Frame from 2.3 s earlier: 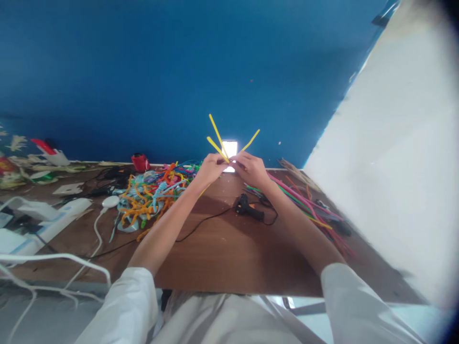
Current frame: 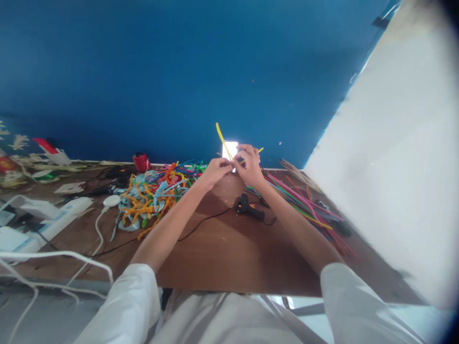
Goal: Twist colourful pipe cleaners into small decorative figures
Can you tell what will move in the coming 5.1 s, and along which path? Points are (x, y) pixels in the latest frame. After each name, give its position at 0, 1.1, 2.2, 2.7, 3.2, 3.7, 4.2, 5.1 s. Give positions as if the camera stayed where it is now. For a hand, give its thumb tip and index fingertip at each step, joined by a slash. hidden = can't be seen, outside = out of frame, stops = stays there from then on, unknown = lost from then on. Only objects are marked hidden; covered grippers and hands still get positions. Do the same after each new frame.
yellow pipe cleaners twisted together: (232, 160) (233, 158) (228, 154) (229, 155) (231, 154) (234, 151) stops
left hand: (233, 168)/(233, 169) (236, 159)/(232, 161) (230, 158)/(231, 161) (229, 159)/(231, 160) (232, 157)/(232, 156) (235, 152)/(230, 148) (228, 144)/(228, 152) (223, 140)/(218, 147)

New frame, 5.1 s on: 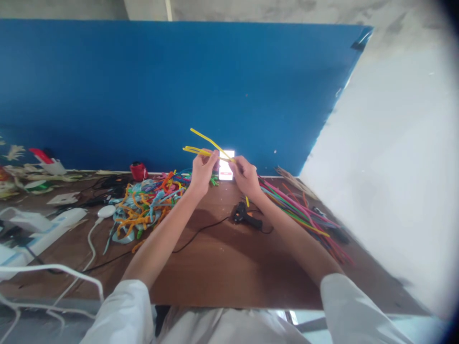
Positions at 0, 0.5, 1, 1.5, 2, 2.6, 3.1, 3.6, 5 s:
left hand: (220, 150)/(215, 157) (219, 151)/(215, 161) (219, 151)/(213, 164) (219, 152)/(214, 164) (219, 151)/(214, 164) (218, 150)/(214, 165) (204, 142)/(207, 158) (192, 138)/(198, 157) (225, 162)/(224, 170)
right hand: (230, 163)/(229, 167) (230, 165)/(235, 173) (232, 165)/(236, 178) (231, 166)/(237, 178) (230, 166)/(236, 179) (230, 165)/(234, 179) (231, 163)/(234, 177) (234, 162)/(237, 177) (233, 161)/(237, 167)

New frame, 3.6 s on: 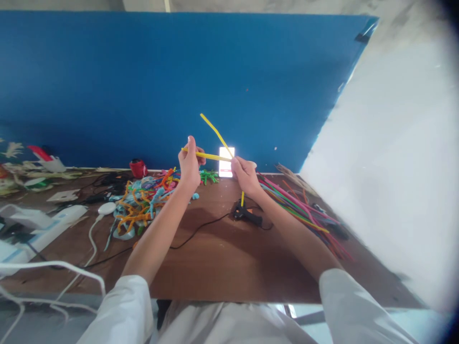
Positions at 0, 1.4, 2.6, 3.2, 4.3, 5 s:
left hand: (191, 133)/(197, 153) (225, 158)/(223, 166) (221, 157)/(222, 148) (234, 161)/(232, 163) (234, 162)/(232, 163) (230, 163)/(231, 162)
right hand: (234, 158)/(237, 173) (232, 157)/(237, 164) (234, 158)/(237, 161) (237, 159)/(237, 157) (231, 160)/(234, 166) (233, 157)/(234, 164)

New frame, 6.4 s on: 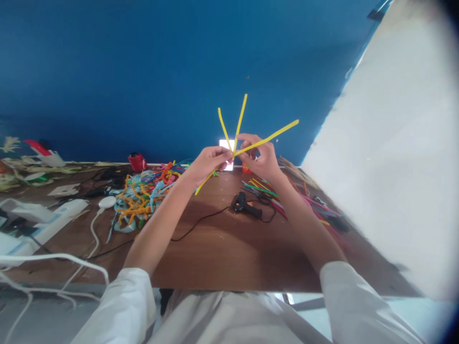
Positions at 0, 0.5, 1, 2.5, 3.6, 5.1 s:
yellow pipe cleaners twisted together: (235, 154) (234, 153) (234, 151) (233, 164) (236, 164) (225, 152)
left hand: (237, 155)/(232, 161) (233, 156)/(231, 155) (233, 154)/(232, 152) (235, 167)/(231, 168) (239, 167)/(234, 165) (226, 151)/(211, 155)
right hand: (240, 153)/(235, 142) (237, 153)/(231, 152) (235, 153)/(234, 157) (235, 159)/(228, 161) (235, 156)/(231, 158) (230, 163)/(232, 171)

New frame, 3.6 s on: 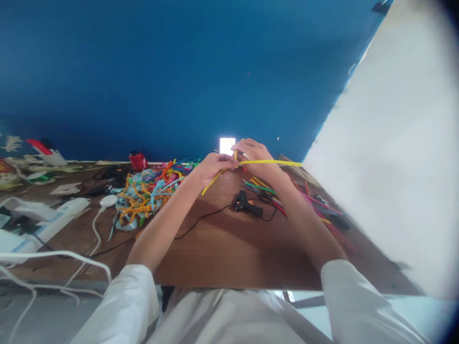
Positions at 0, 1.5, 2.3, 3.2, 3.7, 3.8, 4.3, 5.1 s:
yellow pipe cleaners twisted together: (237, 162) (226, 150) (224, 155) (230, 146) (231, 150) (232, 149) (232, 147) (232, 153)
left hand: (239, 166)/(235, 164) (227, 149)/(212, 154) (224, 150)/(206, 158) (230, 145)/(228, 151) (231, 147)/(231, 157) (233, 148)/(233, 158) (233, 148)/(232, 154) (237, 155)/(232, 157)
right hand: (235, 155)/(232, 156) (230, 161)/(233, 169) (233, 166)/(235, 170) (239, 147)/(234, 151) (237, 153)/(236, 160) (238, 153)/(235, 158) (237, 152)/(233, 154) (238, 160)/(235, 162)

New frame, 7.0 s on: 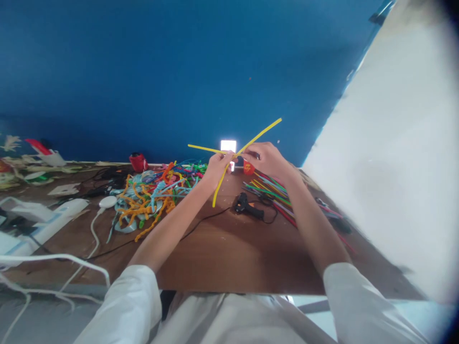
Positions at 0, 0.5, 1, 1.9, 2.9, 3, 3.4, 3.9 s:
yellow pipe cleaners twisted together: (236, 155) (247, 151) (247, 158) (241, 166) (247, 150) (247, 149) (239, 159) (236, 157)
left hand: (235, 149)/(235, 158) (231, 150)/(226, 162) (247, 171)/(250, 167) (241, 169)/(242, 164) (239, 162)/(231, 166) (237, 157)/(231, 160) (241, 159)/(240, 160) (237, 154)/(234, 168)
right hand: (245, 155)/(245, 160) (258, 151)/(254, 155) (250, 165)/(248, 168) (247, 166)/(250, 171) (256, 148)/(256, 153) (257, 149)/(258, 154) (248, 157)/(247, 162) (242, 154)/(237, 154)

